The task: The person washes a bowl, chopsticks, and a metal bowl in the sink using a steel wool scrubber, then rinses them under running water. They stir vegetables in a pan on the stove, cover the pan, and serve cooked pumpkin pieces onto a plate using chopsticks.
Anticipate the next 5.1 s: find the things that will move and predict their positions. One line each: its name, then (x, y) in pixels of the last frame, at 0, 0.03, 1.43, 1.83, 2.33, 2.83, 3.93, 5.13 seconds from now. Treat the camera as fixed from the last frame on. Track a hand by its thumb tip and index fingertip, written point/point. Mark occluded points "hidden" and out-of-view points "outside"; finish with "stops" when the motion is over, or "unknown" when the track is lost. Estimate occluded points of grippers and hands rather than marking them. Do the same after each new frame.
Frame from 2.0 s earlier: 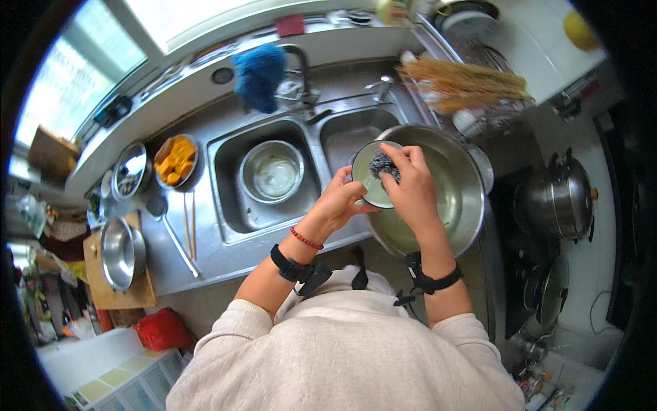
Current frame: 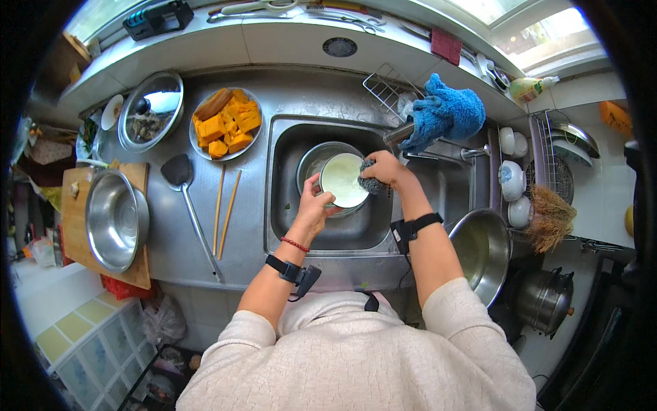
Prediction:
white ceramic bowl: (344, 181) (345, 182) (337, 175) (332, 165) (336, 173) (329, 162) (340, 180) (324, 176)
steel wool scrubber: (370, 178) (371, 177) (358, 168) (349, 177) (354, 177) (347, 177) (341, 175) (373, 186)
left hand: (334, 198)/(321, 174) (334, 199)/(323, 175) (327, 184)/(318, 174) (333, 188)/(324, 173) (330, 188)/(318, 170) (326, 179)/(314, 163) (335, 196)/(331, 185) (316, 189)/(317, 181)
right hand: (361, 175)/(364, 165) (361, 173)/(362, 162) (356, 167)/(360, 151) (346, 173)/(349, 165) (349, 176)/(349, 167) (347, 176)/(345, 172) (345, 173)/(340, 167) (380, 188)/(387, 177)

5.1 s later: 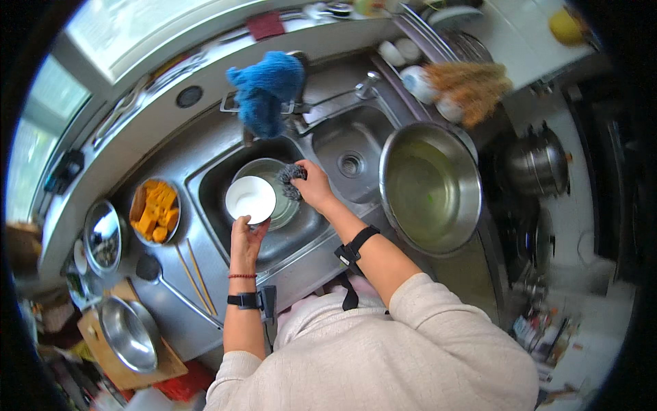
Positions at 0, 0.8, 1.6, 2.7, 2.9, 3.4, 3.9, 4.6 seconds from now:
white ceramic bowl: (250, 200) (284, 165) (244, 162) (239, 176) (235, 171) (252, 179) (267, 178) (249, 181)
steel wool scrubber: (293, 181) (326, 120) (317, 139) (258, 190) (253, 196) (268, 192) (272, 188) (278, 182)
left hand: (249, 215)/(251, 208) (279, 183)/(280, 172) (247, 180)/(246, 169) (244, 189)/(223, 170) (241, 189)/(224, 174) (249, 191)/(232, 179) (271, 191)/(276, 185) (261, 194)/(268, 194)
right hand: (298, 178)/(299, 166) (330, 119)/(336, 112) (317, 136)/(325, 128) (255, 186)/(245, 181) (258, 188)/(250, 184) (263, 187)/(253, 185) (271, 191)/(263, 172) (269, 174)/(264, 164)

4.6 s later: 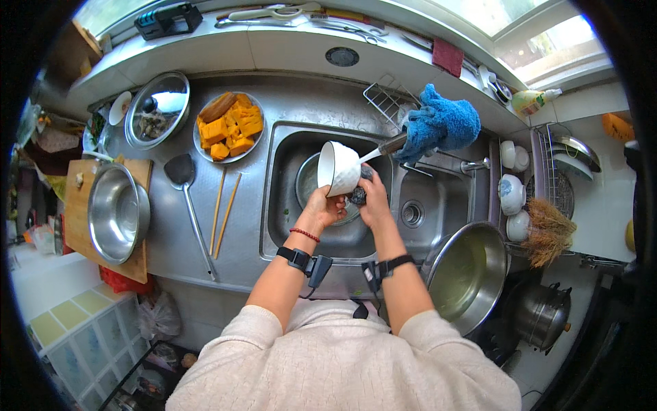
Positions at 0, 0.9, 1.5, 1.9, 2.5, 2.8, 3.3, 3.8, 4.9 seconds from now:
white ceramic bowl: (339, 169) (339, 175) (300, 99) stops
steel wool scrubber: (359, 188) (374, 202) (366, 209) (364, 204) (352, 186) (342, 185) (355, 170) (363, 172) (363, 196)
pair of wooden chopsticks: (224, 213) (224, 213) (224, 213) (224, 213) (294, 189) (335, 196) (320, 206) (328, 193) (240, 212)
left hand: (335, 184)/(342, 190) (325, 181)/(325, 163) (298, 113)/(295, 110) (249, 194)/(236, 182) (296, 199)/(297, 201) (338, 198)/(341, 204) (319, 211)/(323, 219) (336, 189)/(338, 196) (241, 218)/(241, 211)
right hand: (358, 176)/(358, 162) (367, 196)/(374, 187) (358, 204)/(364, 194) (356, 199)/(362, 189) (356, 176)/(355, 172) (332, 177)/(341, 169) (348, 155)/(349, 155) (356, 167)/(367, 160) (353, 191)/(362, 185)

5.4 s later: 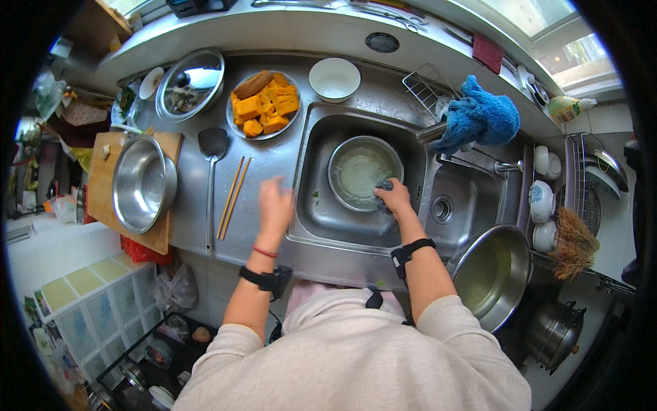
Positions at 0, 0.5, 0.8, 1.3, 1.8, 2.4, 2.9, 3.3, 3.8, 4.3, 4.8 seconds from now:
steel wool scrubber: (384, 193) (385, 177) (354, 160) (393, 186) (336, 186) (344, 173) (350, 163) (367, 164) (394, 165) (429, 168) (438, 166)
small steel bowl: (365, 173) (364, 178) (366, 178) (368, 177) (368, 174) (367, 176) (370, 176) (369, 181) (362, 155) (373, 154) (374, 163)
left hand: (286, 192)/(277, 179) (335, 199)/(333, 196) (334, 201)/(333, 196) (340, 197)/(335, 190) (340, 195)/(342, 191) (340, 194)/(336, 191) (334, 180)/(344, 192) (342, 190)/(340, 190) (332, 173)/(331, 172) (331, 174)/(329, 173) (343, 189)/(343, 184)
right hand: (374, 190)/(388, 179) (375, 181)/(375, 178) (355, 166)/(355, 162) (395, 189)/(395, 181) (343, 186)/(332, 177) (380, 164)/(382, 163) (348, 166)/(350, 164) (379, 185)/(382, 184) (366, 168)/(371, 156) (431, 173)/(437, 159) (437, 168)/(447, 159)

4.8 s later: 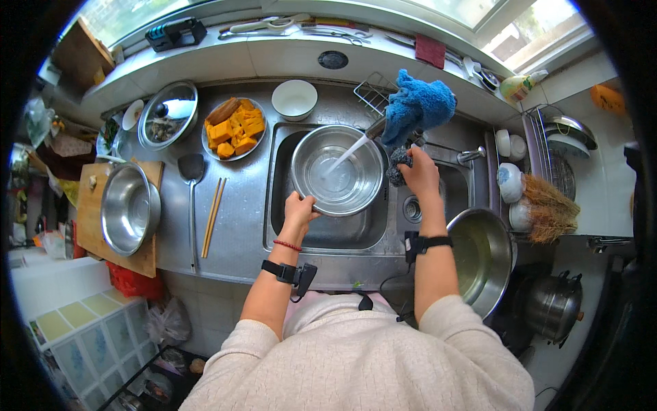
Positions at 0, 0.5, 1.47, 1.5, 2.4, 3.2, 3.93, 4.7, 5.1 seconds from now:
steel wool scrubber: (398, 164) (343, 168) (374, 184) (377, 185) (403, 171) (368, 221) (338, 211) (159, 228) (266, 234)
small steel bowl: (338, 171) (338, 182) (331, 168) (331, 168) (337, 187) (325, 193) (118, 175) (86, 226) (83, 225)
large steel basin: (129, 208) (129, 208) (129, 208) (129, 208) (129, 208) (129, 208) (129, 208) (139, 210) (221, 159)
metal faucet lever: (416, 141) hidden hidden hidden (407, 154) hidden hidden hidden hidden
left hand: (313, 199)/(312, 195) (311, 209)/(309, 211) (306, 177)/(307, 174) (307, 175)/(308, 172) (318, 185)/(313, 185) (293, 194)/(289, 198) (133, 228)/(132, 230) (99, 237)/(99, 237) (155, 209)/(165, 201)
right hand: (398, 167)/(407, 156) (347, 170)/(351, 169) (381, 189)/(372, 179) (387, 190)/(378, 177) (407, 162)/(406, 157) (371, 199)/(368, 190) (353, 194)/(348, 183) (173, 205)/(183, 207) (281, 197)/(283, 202)

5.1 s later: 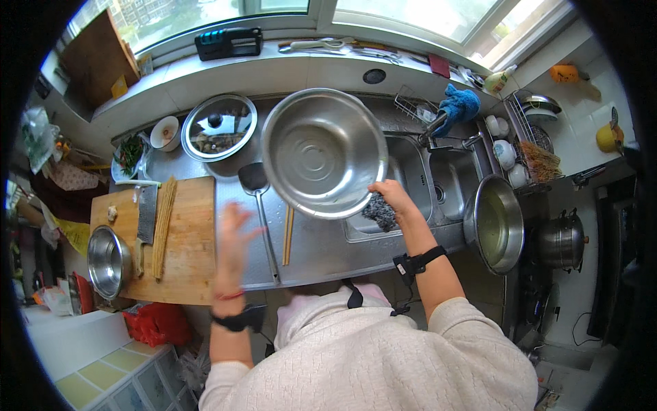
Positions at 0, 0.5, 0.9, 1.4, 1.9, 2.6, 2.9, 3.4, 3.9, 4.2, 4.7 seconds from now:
steel wool scrubber: (379, 211) (445, 160) (447, 160) (448, 160) (439, 179) (428, 194) (409, 206) (320, 226) (307, 237) hidden hidden
small steel bowl: (109, 262) (109, 262) (109, 262) (109, 262) (109, 262) (109, 262) (109, 262) (109, 262) (109, 262) (109, 255) (113, 335)
large steel basin: (324, 153) (388, 162) (406, 165) (392, 166) (387, 171) (394, 179) (384, 173) (195, 227) (139, 333) (140, 352) (130, 334)
left hand: (236, 216)/(240, 210) (372, 190)/(370, 188) (388, 188)/(385, 190) (376, 197)/(373, 194) (365, 199)/(354, 171) (370, 205)/(376, 175) (356, 204)/(356, 174) (213, 280)/(212, 275) (169, 365)/(168, 359) (163, 369)/(164, 365) (151, 356)/(146, 349)
right hand: (369, 186)/(368, 191) (439, 142)/(443, 148) (436, 153)/(438, 157) (440, 145)/(445, 145) (427, 160)/(429, 159) (414, 172)/(412, 172) (396, 186)/(396, 186) (310, 201)/(315, 190) (179, 271)/(163, 243) (143, 258)/(135, 245) (137, 311)/(130, 310)

